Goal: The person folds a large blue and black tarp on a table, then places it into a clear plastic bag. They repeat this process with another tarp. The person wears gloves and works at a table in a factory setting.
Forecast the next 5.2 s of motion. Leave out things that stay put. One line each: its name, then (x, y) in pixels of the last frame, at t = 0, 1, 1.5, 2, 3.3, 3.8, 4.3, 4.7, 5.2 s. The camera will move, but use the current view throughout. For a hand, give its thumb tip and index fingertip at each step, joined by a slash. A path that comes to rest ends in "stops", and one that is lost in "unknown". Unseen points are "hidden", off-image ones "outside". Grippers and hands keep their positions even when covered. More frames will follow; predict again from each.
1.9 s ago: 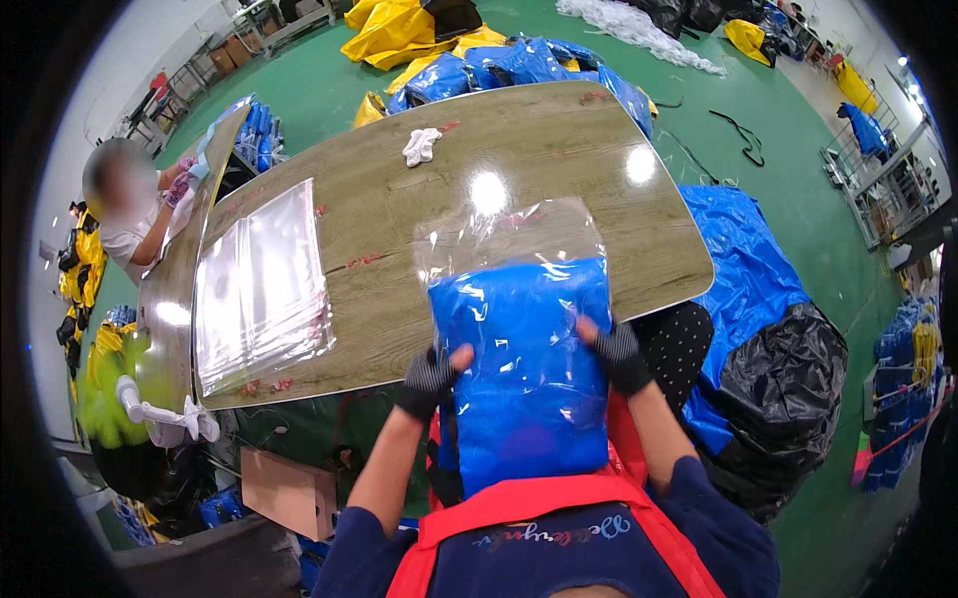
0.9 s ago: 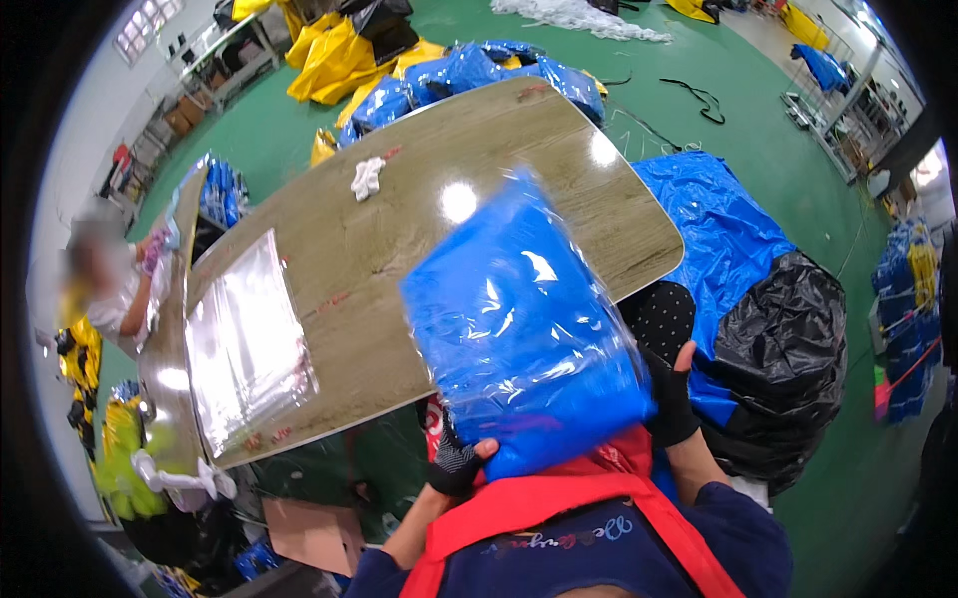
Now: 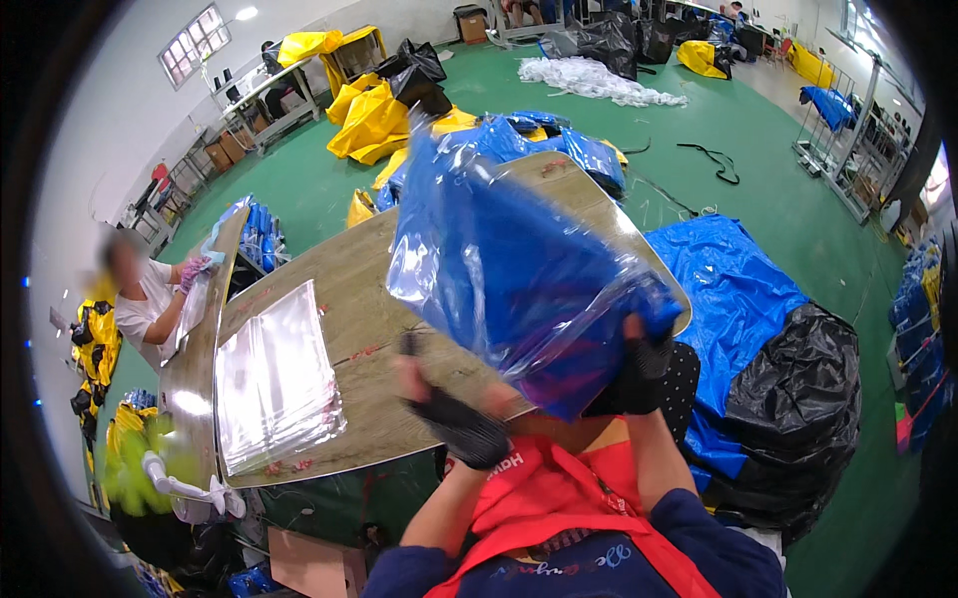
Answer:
folded blue tarp: (524, 284) (518, 317) (473, 393) (499, 412) (485, 401) (491, 398) (478, 379) (498, 399) (509, 416)
clear plastic bag: (509, 272) (518, 317) (470, 377) (496, 390) (483, 388) (487, 381) (473, 364) (498, 395) (510, 412)
left hand: (522, 403)/(469, 361) (400, 336)/(390, 280) (266, 294)/(327, 301) (411, 300)/(434, 305) (416, 307)/(433, 312) (373, 315)/(403, 315) (351, 317)/(377, 315) (401, 399)/(408, 394) (513, 360)/(478, 339)
right hand: (631, 318)/(634, 295) (643, 246)/(613, 241) (615, 221)/(598, 238) (462, 292)/(465, 290) (424, 305)/(423, 300) (642, 126)/(646, 127) (545, 250)/(528, 261) (571, 351)/(555, 336) (593, 355)/(578, 335)

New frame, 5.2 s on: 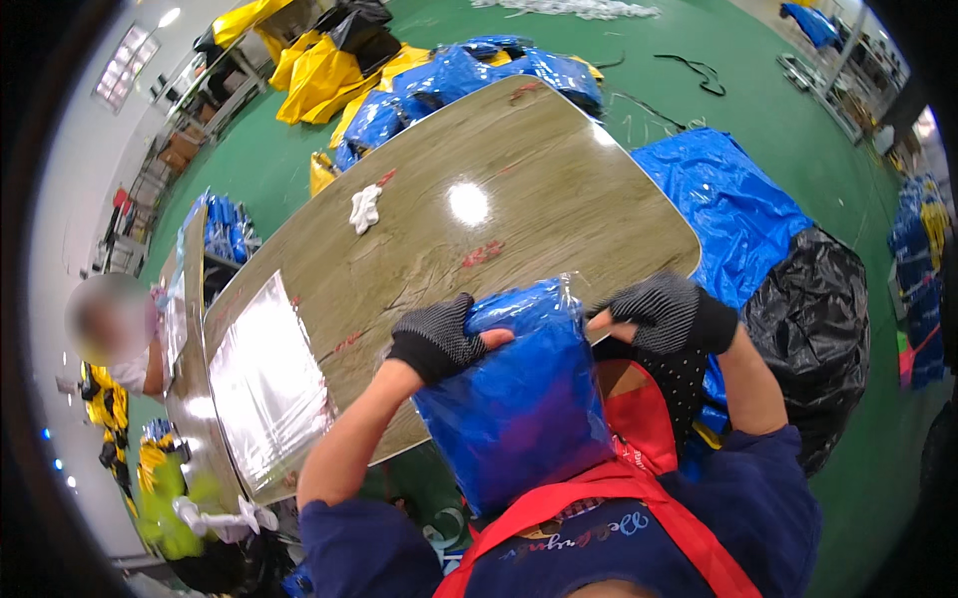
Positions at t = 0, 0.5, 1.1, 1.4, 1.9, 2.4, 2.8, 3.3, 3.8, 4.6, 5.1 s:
folded blue tarp: (516, 396) (482, 364) hidden hidden hidden hidden hidden hidden hidden hidden hidden
clear plastic bag: (516, 392) (481, 360) hidden hidden hidden hidden hidden hidden hidden hidden hidden
large blue and black tarp: (756, 254) (756, 254) (779, 246) (853, 185) (567, 302) (472, 294) (445, 312) (434, 237) (447, 213) (351, 207) (292, 231)
left hand: (513, 336)/(470, 311) (407, 337)/(390, 305) (429, 211)/(439, 213) (400, 227)/(450, 245) (280, 226)/(311, 255) (245, 382)/(240, 372) (282, 384)/(259, 375) (456, 304)/(445, 261) (464, 306)/(443, 257) (482, 318)/(466, 267) (526, 356)/(529, 312)
right hand: (604, 325)/(585, 304) (684, 229)/(686, 211) (712, 223)/(708, 233) (669, 263)/(653, 237) (481, 543)/(455, 531) (492, 341)/(477, 305) (613, 127)/(626, 123) (614, 163)/(623, 153) (573, 118)/(597, 112) (518, 124)/(523, 115) (414, 91)/(418, 82)

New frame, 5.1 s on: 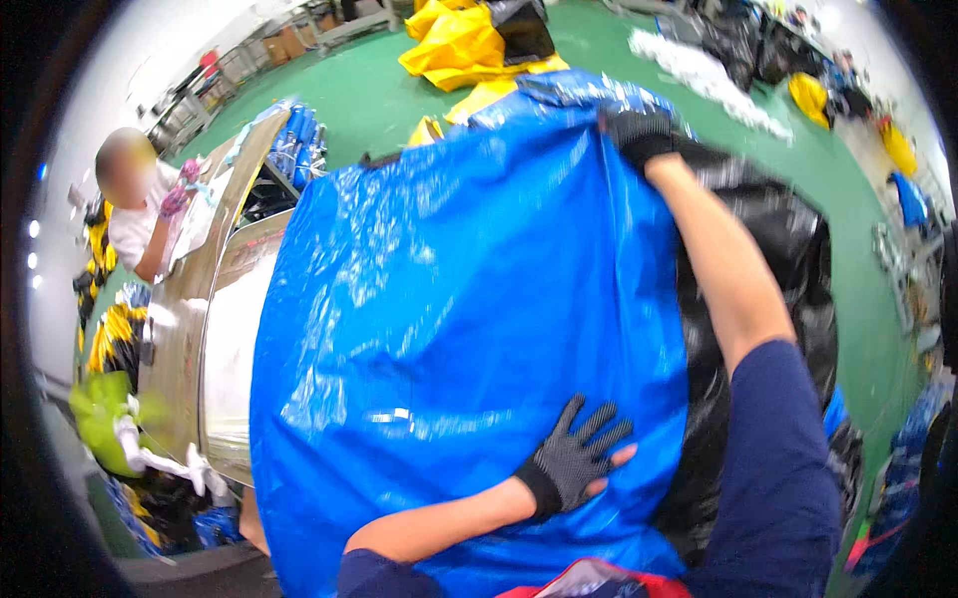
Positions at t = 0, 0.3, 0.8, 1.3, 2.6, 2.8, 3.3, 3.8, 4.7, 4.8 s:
large blue and black tarp: (524, 344) (581, 336) (516, 467) (523, 454) (472, 435) (460, 449) (500, 418) (554, 422) (628, 375) (622, 373)
left hand: (611, 488)/(634, 445) (613, 414)/(619, 354) (518, 485)/(509, 428) (552, 509)/(532, 460) (285, 394)/(281, 392) (295, 501)/(293, 490) (321, 516)/(325, 505) (302, 501)/(298, 490) (700, 400)/(703, 342) (701, 401)/(704, 342)
right hand: (605, 122)/(610, 114) (672, 177)/(653, 140) (759, 453)/(751, 419) (649, 526)/(613, 512) (396, 440)/(376, 389) (408, 485)/(381, 419) (422, 553)/(389, 534) (617, 394)/(630, 343) (782, 317)/(785, 304) (787, 320)/(791, 307)

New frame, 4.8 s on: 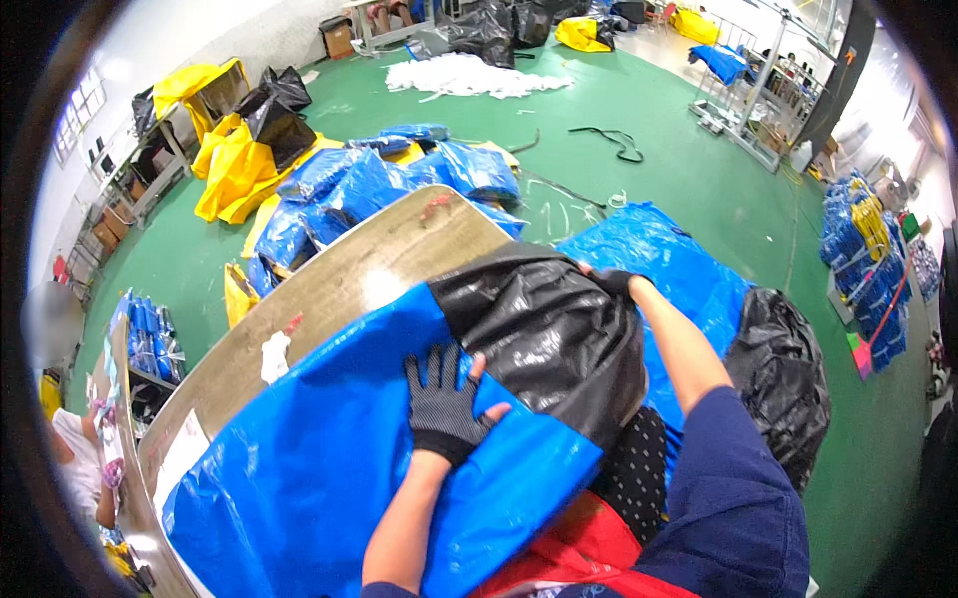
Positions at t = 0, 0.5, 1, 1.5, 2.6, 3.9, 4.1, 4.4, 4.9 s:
large blue and black tarp: (427, 419) (467, 383) (466, 386) (476, 374) (413, 473) (383, 528) (350, 515) (407, 509) (445, 489)
left hand: (507, 405)/(478, 353) (501, 424)/(477, 368) (496, 425)/(472, 371) (496, 424)/(475, 370) (465, 560)/(451, 540) outside outside outside (425, 517)/(382, 472)
right hand: (578, 267)/(584, 249) (594, 218)/(596, 207) (617, 208)/(598, 172) (632, 212)/(631, 205) (573, 470)/(545, 447) (508, 355)/(531, 340) (510, 348)/(523, 331) (503, 377)/(526, 355) (613, 374)/(592, 305)

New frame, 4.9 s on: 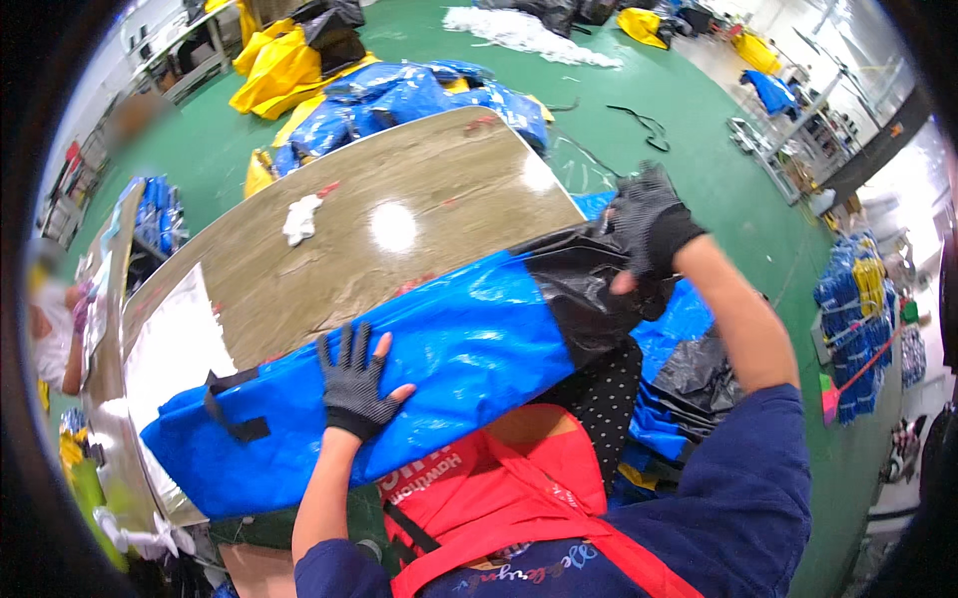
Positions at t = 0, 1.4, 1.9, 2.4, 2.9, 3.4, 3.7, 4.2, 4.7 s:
large blue and black tarp: (442, 359) (408, 359) (412, 369) (335, 395) (343, 402) (343, 399) (341, 409) (331, 411) (353, 422)
left hand: (412, 388)/(385, 333) (337, 378)/(310, 335) (504, 359)/(493, 300) (467, 351)/(460, 306) (391, 416)/(372, 374) (260, 384)/(249, 357) (364, 391)/(343, 340) (350, 381)/(324, 348) (221, 540)/(213, 525)
right hand: (616, 290)/(609, 230) (578, 273)/(588, 269) (639, 310)/(628, 297) (445, 386)/(431, 370) (430, 406)/(402, 394) (416, 422)/(390, 393) (417, 457)/(390, 403) (346, 398)/(344, 356) (330, 430)/(314, 398)

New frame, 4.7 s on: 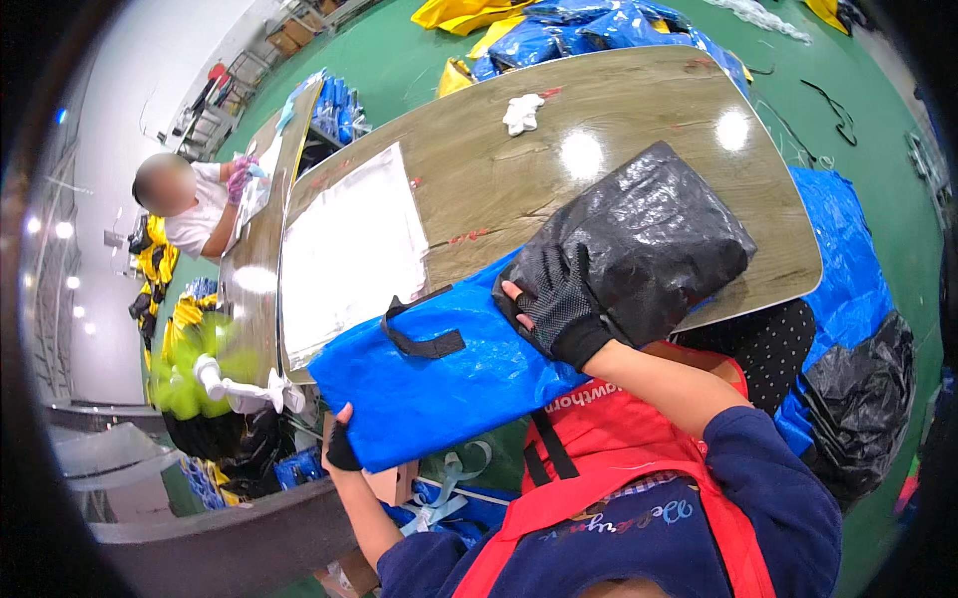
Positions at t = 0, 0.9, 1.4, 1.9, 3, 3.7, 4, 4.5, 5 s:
large blue and black tarp: (539, 314) (641, 266) (647, 261) (652, 334) (656, 297) (682, 299) (672, 294) (711, 285) (650, 327)
clear plastic bag: (352, 254) (352, 254) (352, 254) (352, 254) (352, 254) (360, 256) (363, 257) (495, 245) (491, 234)
left hand: (345, 405)/(340, 390) (706, 249)/(709, 198) (687, 217)/(696, 188) (676, 282)/(686, 240) (669, 263)/(661, 215) (407, 223)/(382, 203) (358, 228)/(364, 222) (556, 312)/(551, 271) (538, 254)/(548, 229)
right hand: (516, 315)/(509, 280) (648, 387)/(638, 373) (726, 211)/(729, 192) (742, 335)/(742, 296) (724, 366)/(717, 341) (745, 357)/(738, 343) (740, 352)/(732, 332) (771, 348)/(763, 323) (724, 378)/(716, 356)

